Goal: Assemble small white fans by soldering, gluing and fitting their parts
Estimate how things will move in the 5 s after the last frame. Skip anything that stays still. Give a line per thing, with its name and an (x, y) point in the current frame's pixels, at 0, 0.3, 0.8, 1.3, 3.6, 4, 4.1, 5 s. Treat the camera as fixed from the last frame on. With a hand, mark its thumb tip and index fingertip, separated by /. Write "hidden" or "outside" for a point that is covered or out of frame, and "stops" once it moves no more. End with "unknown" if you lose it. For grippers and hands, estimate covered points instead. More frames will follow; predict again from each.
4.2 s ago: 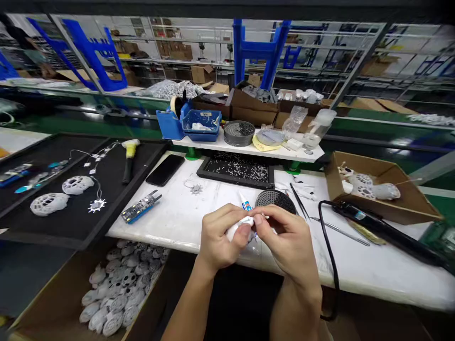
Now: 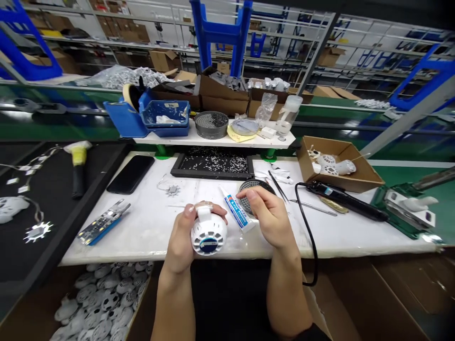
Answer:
white fan housing with wire: (208, 233) (219, 246) (270, 269) (239, 217) hidden (180, 215) (193, 221) (224, 240)
round blue fan cap: (208, 245) (217, 259) (265, 283) (243, 224) hidden (183, 222) (195, 230) (234, 243)
left hand: (191, 204)/(226, 215) (212, 212)/(237, 228) (270, 234)/(296, 258) (212, 196)/(246, 194) unknown
right hand: (248, 192)/(238, 199) (227, 214)/(216, 209) (397, 278)/(382, 293) (331, 241)/(332, 230) outside (241, 155)/(241, 145) (210, 226)/(208, 177) (219, 258)/(225, 209)

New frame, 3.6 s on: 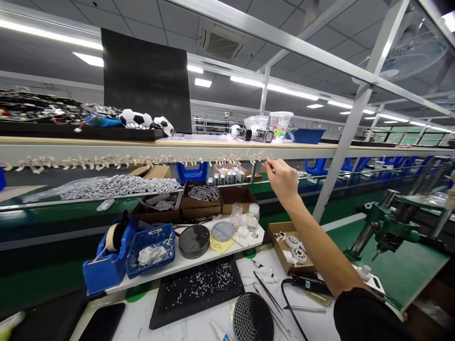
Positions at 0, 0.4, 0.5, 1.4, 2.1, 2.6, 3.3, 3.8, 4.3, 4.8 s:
black tweezers: (268, 293) (268, 293) (268, 293) (268, 293) (268, 293) (268, 293) (264, 275) (253, 297) (248, 294) outside
right hand: (268, 164)/(266, 161) (237, 303)/(233, 282) outside outside outside outside (270, 286)/(264, 281) (260, 287)/(251, 284) (255, 315)/(247, 318) outside

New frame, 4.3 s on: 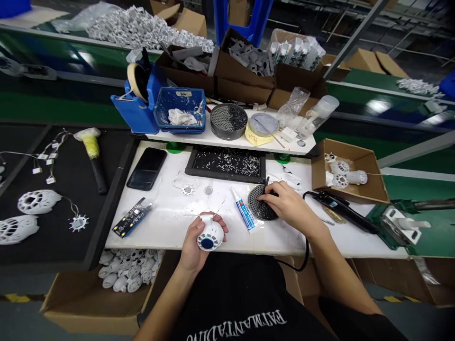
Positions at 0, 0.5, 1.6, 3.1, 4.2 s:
white fan housing with wire: (210, 234) (212, 242) (211, 248) (214, 266) (224, 304)
round blue fan cap: (207, 243) (208, 253) (211, 260) (214, 284) (229, 322)
black tweezers: (266, 185) (238, 223) (234, 232) (234, 246) (240, 271)
left hand: (205, 222)/(215, 220) (207, 230)/(221, 229) (217, 244)/(226, 240) (223, 263)/(231, 259) (227, 287)/(245, 290)
right hand: (268, 199)/(259, 198) (245, 228)/(242, 222) (241, 237)/(234, 233) (245, 251)/(232, 248) (258, 272)/(241, 269)

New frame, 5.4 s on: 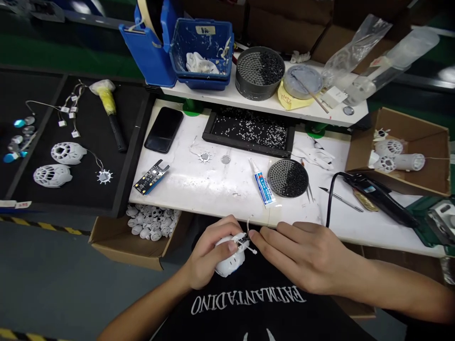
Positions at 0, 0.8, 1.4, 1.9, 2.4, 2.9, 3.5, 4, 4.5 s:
white fan housing with wire: (230, 256) (232, 254) (234, 254) (240, 262) (238, 257) (238, 258) (250, 254) (245, 249) (250, 228)
black tweezers: (246, 238) (245, 238) (247, 237) (254, 248) (250, 242) (256, 241) (266, 237) (267, 232) (306, 169)
left hand: (241, 245)/(244, 252) (238, 238)/(244, 245) (242, 238)/(247, 246) (251, 253)/(252, 258) (245, 245)/(251, 251) (246, 244)/(251, 249) (264, 238)/(266, 250) (257, 238)/(258, 246) (251, 210)/(254, 217)
right hand: (273, 247)/(257, 235) (269, 247)/(251, 233) (274, 245)/(257, 234) (275, 247)/(270, 250) (273, 253)/(256, 240) (275, 242)/(268, 239) (276, 237)/(279, 233) (284, 234)/(277, 228) (280, 224)/(286, 182)

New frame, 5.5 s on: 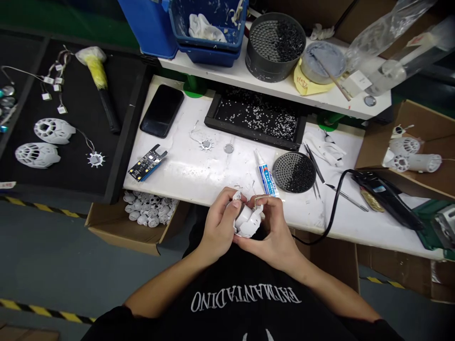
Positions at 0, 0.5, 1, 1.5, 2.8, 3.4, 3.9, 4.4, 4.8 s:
white fan housing with wire: (250, 222) (255, 204) (243, 195) (230, 192) (260, 190) (253, 190) (251, 189) (250, 186) (250, 186)
white domed fan grille: (238, 213) (185, 176) (180, 164) stops
round blue fan cap: hidden hidden (251, 201) (234, 194) (269, 189) (263, 191) (261, 188) (258, 182) (260, 181)
thin metal pry tool: (348, 199) (348, 199) (348, 199) (348, 199) (278, 205) (269, 204) (266, 199) (262, 194) (264, 193)
circuit board with blue battery: (148, 163) (148, 163) (141, 157) (136, 156) stops
left hand: (240, 198)/(246, 205) (191, 174)/(191, 163) (150, 166)/(152, 150) (226, 200)/(228, 176) (280, 205)/(266, 176) (274, 205)/(257, 175) (268, 201)/(255, 175) (265, 194)/(252, 172) (268, 193)/(253, 173)
right hand: (234, 239)/(255, 207) (241, 216)/(258, 183) (232, 205)/(245, 162) (223, 209)/(229, 169) (290, 207)/(282, 201) (274, 208)/(269, 199) (270, 205)/(266, 185) (268, 200)/(261, 178) (269, 199)/(262, 178)

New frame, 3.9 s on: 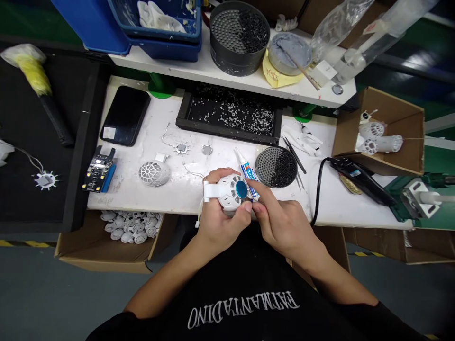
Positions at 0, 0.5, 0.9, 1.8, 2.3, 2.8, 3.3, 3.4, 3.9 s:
white fan housing with wire: (232, 192) (230, 188) (230, 188) (247, 195) (234, 203) (233, 201) (221, 202) (220, 204) (206, 209)
round blue fan cap: (242, 189) (239, 183) (240, 182) (254, 195) (246, 202) (243, 203) (232, 204) (232, 203) (229, 186)
thin metal pry tool: (252, 199) (247, 193) (249, 192) (301, 174) (327, 195) stops
left hand: (251, 202)/(234, 176) (247, 195)/(231, 173) (250, 194)/(232, 174) (240, 190)/(250, 179) (234, 193)/(247, 184) (229, 189)/(243, 182) (215, 193)/(230, 184) (210, 195)/(223, 182) (194, 192)/(214, 189)
right hand: (254, 205)/(248, 184) (252, 200)/(243, 178) (253, 199)/(244, 177) (306, 186)/(304, 167) (252, 213)/(242, 193) (249, 208)/(235, 197) (236, 215)/(226, 199) (234, 214)/(229, 198) (241, 190)/(242, 181)

